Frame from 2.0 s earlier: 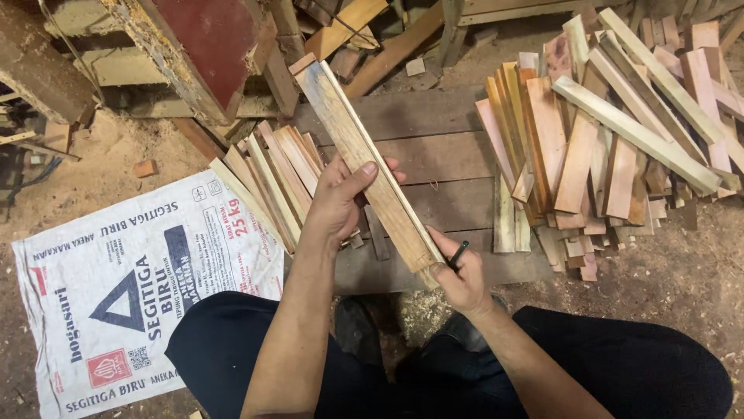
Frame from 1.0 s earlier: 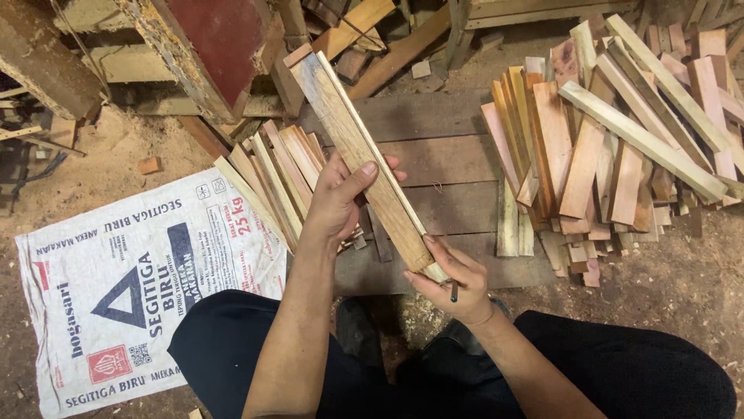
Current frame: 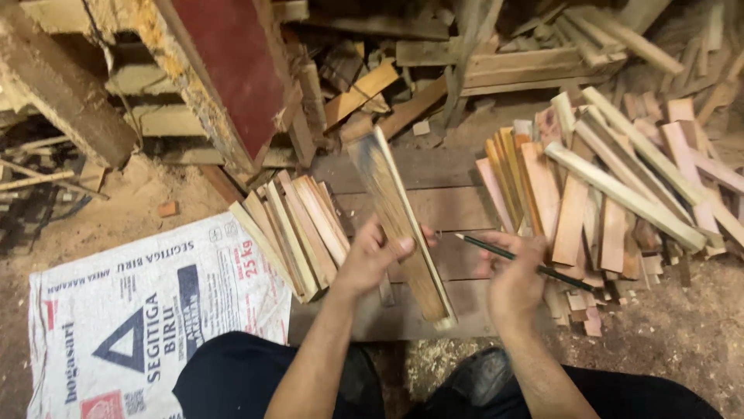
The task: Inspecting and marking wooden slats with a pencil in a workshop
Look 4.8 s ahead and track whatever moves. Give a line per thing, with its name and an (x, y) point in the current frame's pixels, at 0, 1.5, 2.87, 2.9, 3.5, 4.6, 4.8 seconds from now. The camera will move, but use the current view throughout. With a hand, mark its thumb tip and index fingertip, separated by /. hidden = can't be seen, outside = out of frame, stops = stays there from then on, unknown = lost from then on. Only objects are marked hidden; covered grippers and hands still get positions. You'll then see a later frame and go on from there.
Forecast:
brown wooden slat with end block: (395, 221) (407, 237) (385, 220) (393, 226) (404, 233) (364, 210) (362, 208)
pale cream wooden slat: (413, 221) (423, 235) (400, 219) (410, 222) (418, 226) (378, 203) (377, 202)
dark green pencil: (523, 261) (486, 276) (490, 289) (489, 282) (478, 240) (432, 297) (430, 298)
left hand: (415, 240)/(408, 216) (422, 249)/(414, 221) (402, 225)/(392, 206) (414, 232)/(403, 212) (424, 240)/(415, 221) (386, 208)/(380, 196) (388, 207)/(382, 198)
right hand: (529, 238)/(485, 235) (453, 245)/(435, 253) (456, 258)/(447, 249) (454, 252)/(445, 241) (438, 218)/(424, 249) (411, 282)/(429, 259) (410, 284)/(429, 262)

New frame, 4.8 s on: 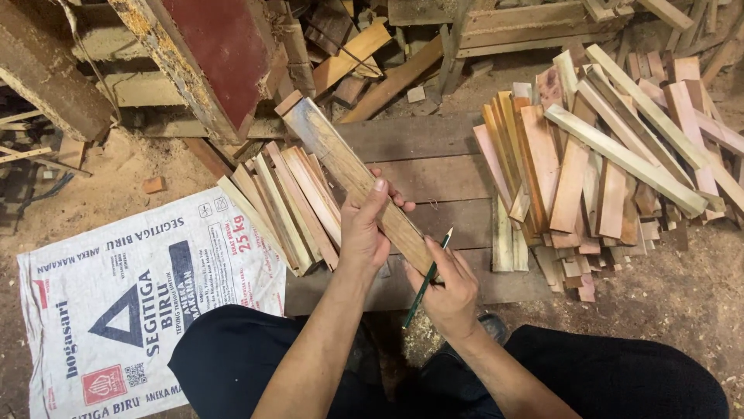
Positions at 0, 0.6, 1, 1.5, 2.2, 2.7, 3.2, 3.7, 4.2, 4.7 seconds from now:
brown wooden slat with end block: (355, 184) (358, 157) (344, 154) (363, 159) (378, 190) (387, 199) (265, 230) (258, 228) (319, 203) (406, 204)
pale cream wooden slat: (371, 177) (361, 171) (356, 168) (372, 170) (403, 200) (407, 203) (335, 207) (305, 207) (292, 208) (292, 208)
dark green pencil: (428, 277) (429, 267) (479, 279) (475, 266) (445, 274) (459, 258) (372, 224) (315, 223) (417, 219) (551, 188)
left hand: (383, 183)/(376, 173) (404, 189)/(407, 198) (373, 170)/(377, 181) (396, 180)/(395, 193) (431, 219)/(418, 220) (411, 220)/(409, 212) (281, 221)/(272, 226) (263, 221)/(262, 224) (323, 198)/(329, 201) (412, 197)/(412, 200)
right hand: (406, 263)/(426, 240) (404, 251)/(425, 224) (433, 257)/(421, 256) (443, 232)/(440, 221) (415, 245)/(416, 237) (416, 247)/(415, 242) (346, 227)/(346, 223) (307, 219)/(313, 223) (393, 205)/(399, 218) (534, 195)/(548, 199)

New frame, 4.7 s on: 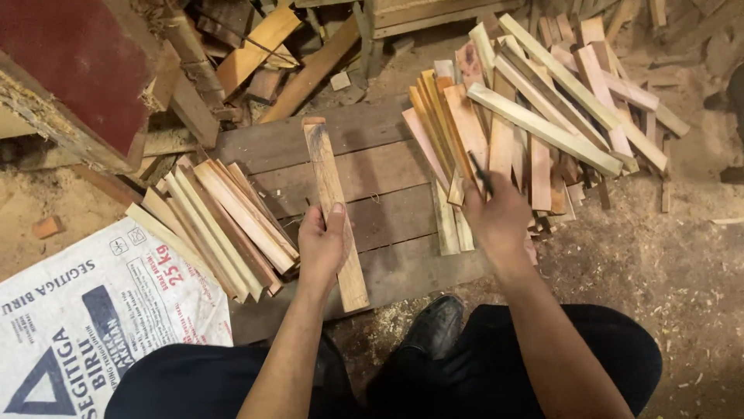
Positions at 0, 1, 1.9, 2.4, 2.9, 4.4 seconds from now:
brown wooden slat with end block: (335, 212) (356, 175) (345, 164) (336, 176) (322, 203) (329, 205)
dark green pencil: (480, 175) (498, 156) (475, 150) (466, 138) (397, 204) (443, 143)
light peach wooden slat: (501, 140) (501, 140) (478, 126) (454, 112) (389, 185) (391, 209)
dark orange wooden slat: (452, 140) (452, 140) (452, 140) (452, 140) (452, 140) (452, 118)
left hand: (339, 205)/(342, 206) (363, 184)/(357, 177) (354, 173)/(350, 166) (348, 183)/(341, 178) (331, 210)/(330, 202) (338, 209)/(336, 205)
right hand: (464, 184)/(479, 186) (474, 178)/(501, 169) (459, 173)/(482, 177) (452, 160)/(466, 157) (396, 226)/(407, 219) (427, 155)/(450, 163)

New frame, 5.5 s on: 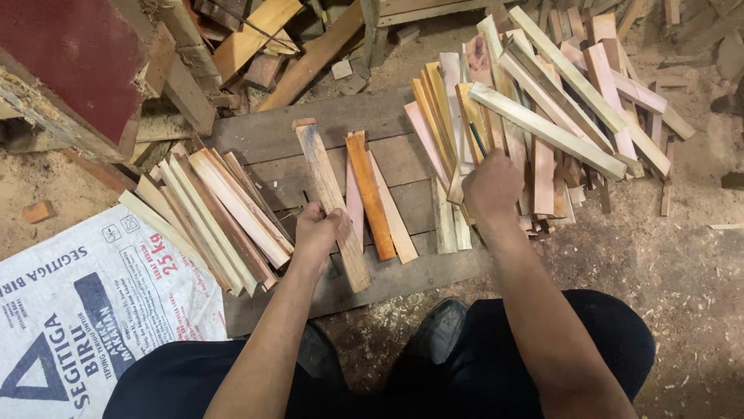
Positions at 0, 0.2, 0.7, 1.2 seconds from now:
brown wooden slat with end block: (332, 206) (331, 207) (335, 204) (380, 200)
dark green pencil: (479, 142) (470, 151) (393, 184) (512, 159)
yellow wooden slat: (475, 134) (474, 138) (387, 183) (405, 193)
left hand: (340, 211)/(338, 206) (338, 210)/(338, 208) (341, 208)/(341, 209) (383, 206)/(382, 200)
right hand: (479, 171)/(486, 168) (479, 172)/(487, 173) (392, 204)/(400, 203) (516, 130)/(499, 142)

